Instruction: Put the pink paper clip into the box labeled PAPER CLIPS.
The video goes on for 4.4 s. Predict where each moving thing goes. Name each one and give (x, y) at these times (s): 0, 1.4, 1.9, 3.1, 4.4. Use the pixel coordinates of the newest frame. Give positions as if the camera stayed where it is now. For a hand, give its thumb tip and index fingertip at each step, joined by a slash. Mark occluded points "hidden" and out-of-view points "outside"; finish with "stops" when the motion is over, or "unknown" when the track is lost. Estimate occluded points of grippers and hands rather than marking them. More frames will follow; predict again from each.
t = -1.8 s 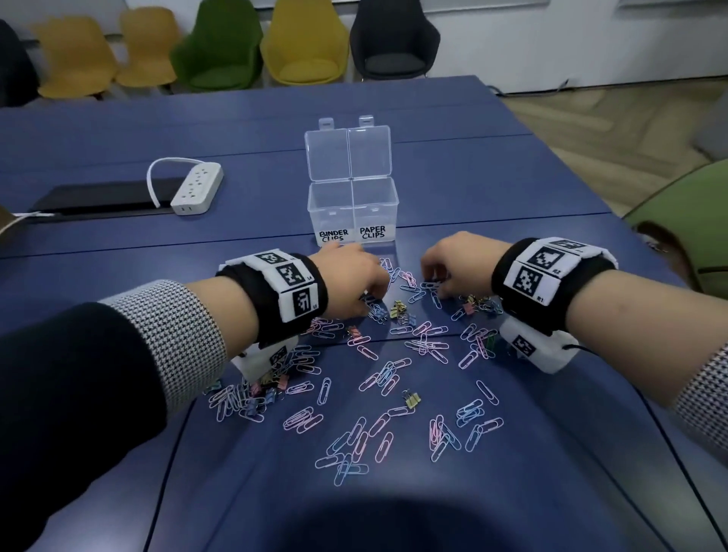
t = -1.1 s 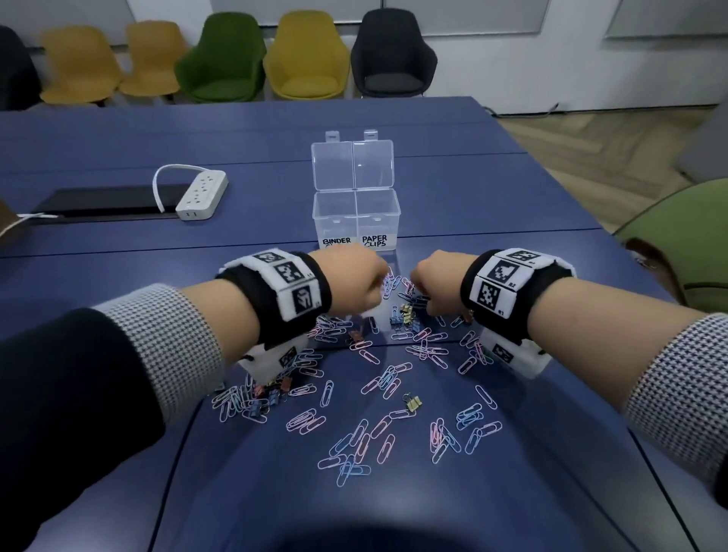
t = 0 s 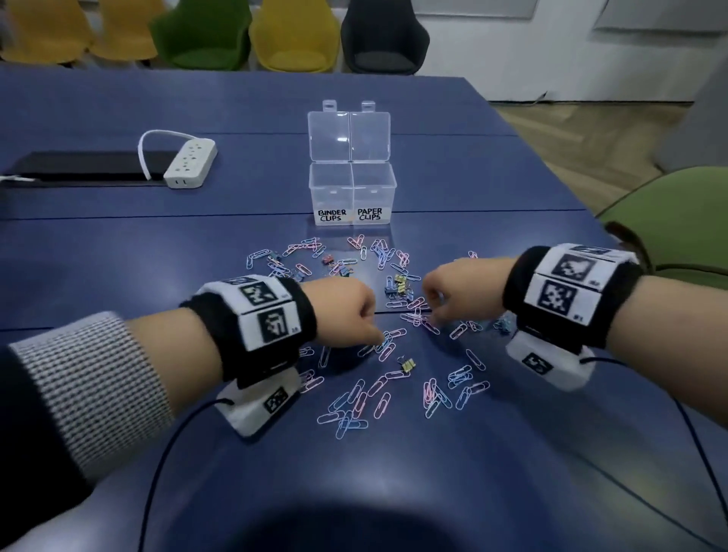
bunch of pink and blue paper clips: hidden (356, 319) hidden (336, 246) hidden
left hand: (388, 332)/(366, 330) (374, 302)/(371, 308) (393, 377)/(376, 375) (357, 222)/(353, 247) (355, 225)/(354, 223)
right hand: (424, 317)/(435, 308) (442, 298)/(465, 302) (449, 382)/(455, 368) (438, 273)/(475, 282) (384, 103)/(394, 130)

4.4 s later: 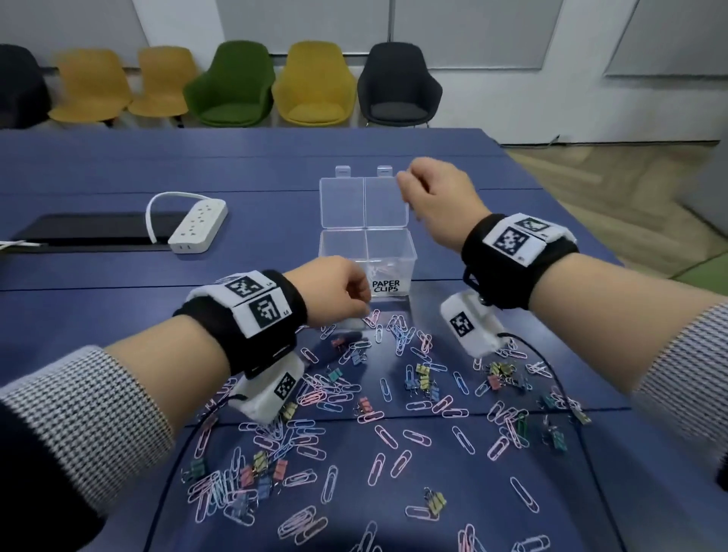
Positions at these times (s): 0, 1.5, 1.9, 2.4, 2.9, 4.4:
bunch of pink and blue paper clips: hidden (382, 295) hidden hidden hidden (400, 440)
bunch of pink paper clips: hidden (528, 285) (586, 377) hidden hidden hidden
left hand: (369, 306)/(367, 301) (379, 285)/(393, 280) (489, 412)/(479, 397) (501, 404)/(488, 397) (488, 401)/(470, 412) (436, 397)/(420, 397)
right hand: (402, 173)/(413, 200) (526, 305)/(530, 301) (528, 343)/(571, 366) (588, 369)/(599, 357) (556, 401)/(563, 396) (560, 429)/(531, 436)

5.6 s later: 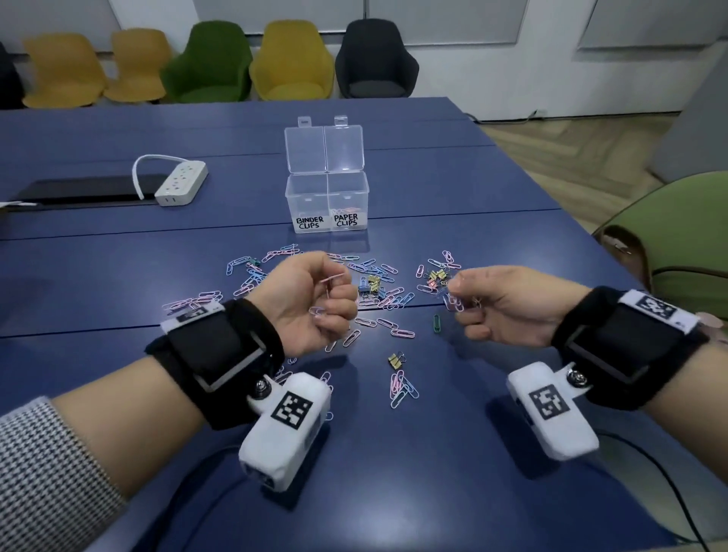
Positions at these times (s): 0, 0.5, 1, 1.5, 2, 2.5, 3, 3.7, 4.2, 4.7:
bunch of pink and blue paper clips: (329, 285) hidden hidden hidden (310, 276) (325, 285) (327, 282) (330, 278) (333, 208) (335, 153)
bunch of pink paper clips: (455, 302) (479, 295) (467, 288) (455, 281) (443, 275) hidden hidden (416, 266) hidden hidden
left hand: (347, 281)/(333, 283) (413, 392)/(369, 380) (387, 367)/(369, 358) (382, 357)/(364, 357) (316, 277)/(314, 275) (346, 268)/(347, 272) (371, 328)/(362, 323) (355, 265)/(356, 259) (340, 167)/(329, 186) (313, 112)/(342, 146)
right hand: (444, 291)/(459, 292) (466, 288)/(480, 275) (437, 308)/(457, 314) (400, 318)/(416, 315) (425, 261)/(428, 261) (388, 297)/(391, 282) (392, 302)/(391, 300) (388, 249)/(408, 250) (391, 174)/(413, 190) (350, 82)/(353, 113)

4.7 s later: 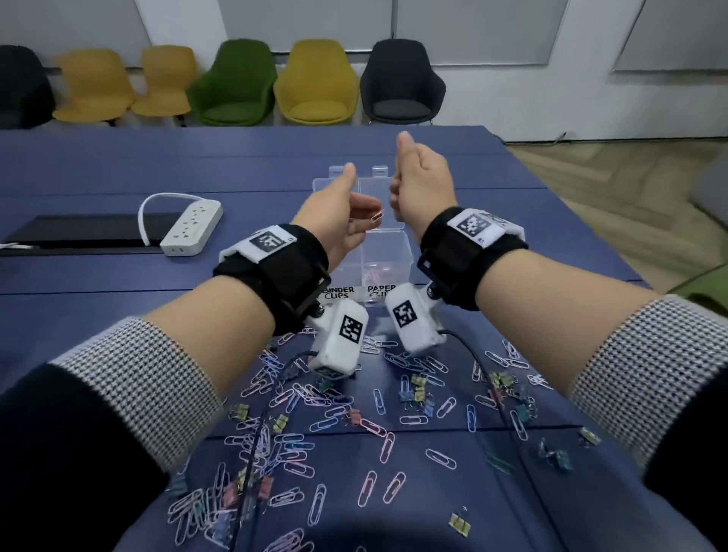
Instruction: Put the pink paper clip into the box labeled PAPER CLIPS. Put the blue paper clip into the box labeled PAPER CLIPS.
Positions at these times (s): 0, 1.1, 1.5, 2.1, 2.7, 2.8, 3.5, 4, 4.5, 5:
bunch of pink and blue paper clips: (374, 215) (381, 159) hidden hidden hidden hidden hidden hidden hidden hidden
left hand: (352, 167)/(384, 206) (373, 152)/(377, 146) (346, 238)/(343, 225) (367, 236)/(386, 235) (403, 343)/(416, 331) (400, 355)/(422, 334) (414, 354)/(404, 342) (406, 356)/(400, 352) (387, 279)/(399, 264) (440, 361)/(434, 347)
right hand: (400, 133)/(402, 172) (404, 238)/(404, 236) (426, 215)/(423, 217) (387, 209)/(387, 207) (536, 340)/(514, 334) (551, 363)/(533, 344) (556, 378)/(547, 386) (540, 388)/(536, 390) (591, 301)/(590, 300) (496, 348)/(536, 354)

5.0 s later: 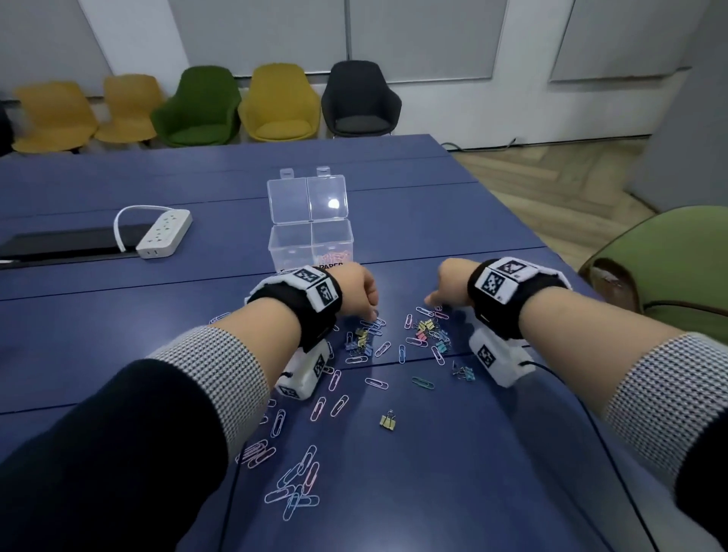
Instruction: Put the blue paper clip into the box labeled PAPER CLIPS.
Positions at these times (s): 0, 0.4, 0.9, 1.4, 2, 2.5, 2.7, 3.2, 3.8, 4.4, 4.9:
small bunch of pink paper clips: (476, 262) (480, 260) (485, 258) hidden hidden hidden hidden hidden hidden (493, 322) hidden
left hand: (377, 316)/(373, 306) (376, 321)/(371, 319) (364, 275)/(358, 273) (409, 279)/(393, 291) (415, 339)/(421, 312) (417, 342)/(412, 329) (416, 342)/(412, 332) (417, 346)/(405, 327) (411, 333)/(403, 332) (349, 303)/(352, 291) (387, 369)/(386, 345)
right hand: (424, 304)/(450, 301) (426, 305)/(441, 304) (473, 250)/(483, 258) (441, 305)/(440, 320) (453, 334)/(441, 323) (457, 330)/(450, 333) (452, 335)/(459, 331) (450, 342)/(455, 335) (454, 352)/(464, 345) (492, 308)/(490, 305) (454, 359)/(443, 363)

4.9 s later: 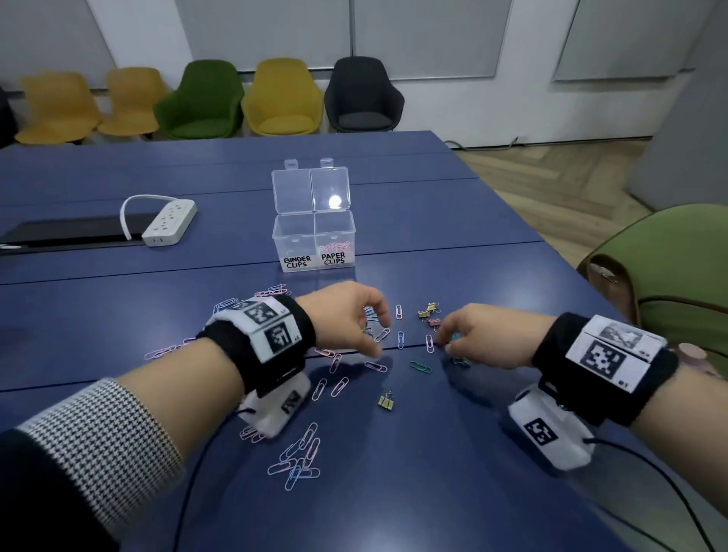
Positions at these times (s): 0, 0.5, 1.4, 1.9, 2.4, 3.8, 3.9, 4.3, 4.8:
green paper clip: (420, 366) (422, 344) (426, 303) hidden hidden hidden hidden hidden hidden
left hand: (386, 351)/(385, 330) (400, 347)/(408, 340) (367, 335)/(361, 337) (285, 276)/(280, 288) (298, 365)/(291, 376) (291, 423)/(281, 421) (291, 422)/(280, 419) (292, 421)/(282, 415) (221, 364)/(206, 373)
right hand: (451, 343)/(440, 348) (428, 346)/(419, 340) (429, 312)/(439, 310) (397, 258)/(410, 273) (334, 387)/(310, 369) (308, 394)/(310, 383) (309, 392)/(314, 394) (315, 412)/(326, 406) (345, 346)/(352, 346)

